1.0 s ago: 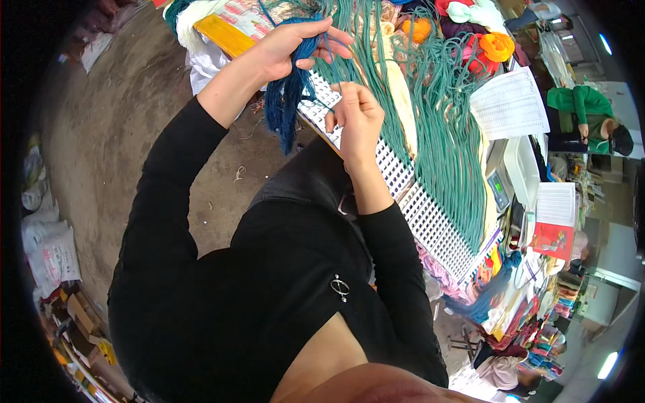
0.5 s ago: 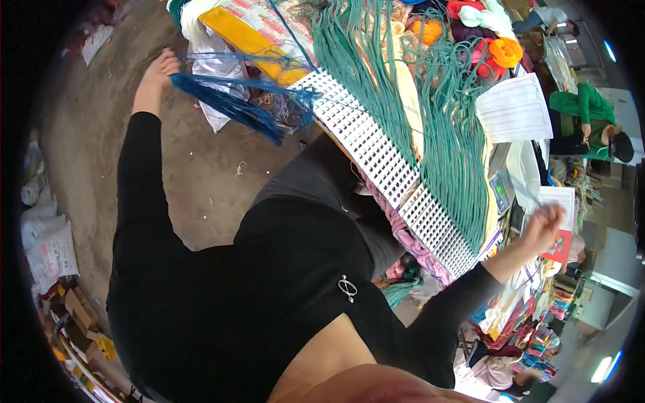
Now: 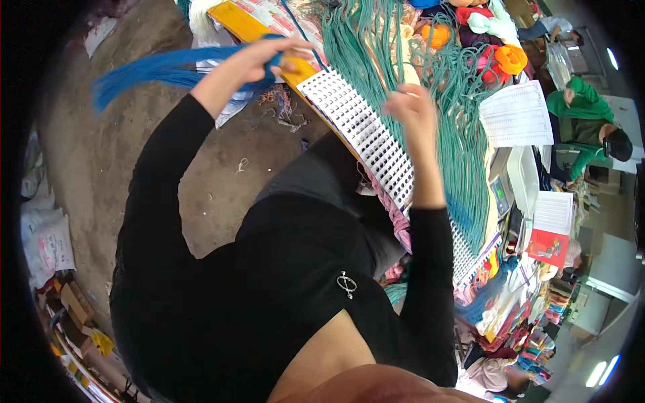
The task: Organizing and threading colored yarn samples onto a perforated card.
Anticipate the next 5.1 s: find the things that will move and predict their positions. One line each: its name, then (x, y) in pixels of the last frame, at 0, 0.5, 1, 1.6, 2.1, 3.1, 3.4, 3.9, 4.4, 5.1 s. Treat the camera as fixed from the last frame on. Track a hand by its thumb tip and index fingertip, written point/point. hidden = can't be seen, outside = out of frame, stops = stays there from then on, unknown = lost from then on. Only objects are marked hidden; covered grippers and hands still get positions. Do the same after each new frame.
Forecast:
bundle of dark blue yarn: (192, 64) (298, 90) (281, 83) (277, 64) (252, 50) (315, 91) (312, 79) (262, 85) (211, 54) (300, 88)
dark blue yarn strand: (428, 161) (398, 150) (406, 158) (324, 53) (312, 29) (312, 17) stops
dark blue yarn strand: hidden hidden hidden hidden hidden (356, 63) (355, 69) (402, 120) (464, 164) (415, 173)
white perforated sample card: (363, 131) (356, 132) (352, 131) (355, 130) (354, 128) (388, 144) (388, 144) (388, 144) (388, 144) (358, 137)
left hand: (299, 39)/(311, 47) (334, 69)/(331, 75) (332, 62)/(322, 73) (323, 24)/(332, 26) outside (344, 35)/(365, 50) (341, 28)/(362, 40) (239, 26)/(245, 35) (285, 30)/(301, 35) (339, 75)/(340, 79)
right hand: (403, 99)/(407, 91) (343, 78)/(341, 83) (352, 62)/(347, 73) (343, 74)/(341, 79) (333, 77)/(329, 82) (367, 70)/(358, 72) (368, 75)/(361, 78) (535, 178)/(534, 162) (468, 136)/(477, 126) (347, 82)/(346, 85)

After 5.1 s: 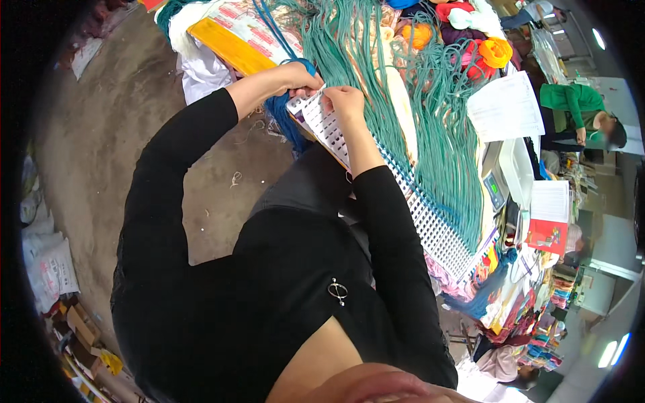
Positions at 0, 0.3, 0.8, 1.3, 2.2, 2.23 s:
bundle of dark blue yarn: (282, 103) (269, 103) (258, 77) (254, 74) (292, 101) (292, 101)
dark blue yarn strand: (403, 179) (404, 176) (304, 63) (302, 50) (281, 28) (281, 28)
white perforated sample card: (345, 146) (345, 143) (345, 142) (346, 142) (372, 157) (372, 157)
left hand: (320, 86)/(321, 90) (315, 79)/(309, 86) (293, 15)/(300, 23) (285, 7)/(284, 14) (330, 40)/(352, 54) (329, 39)/(351, 53)
right hand: (329, 92)/(328, 95) (323, 93)/(327, 95) (326, 91)/(325, 96) (328, 90)/(324, 97) (345, 72)/(340, 73) (345, 71)/(339, 74)

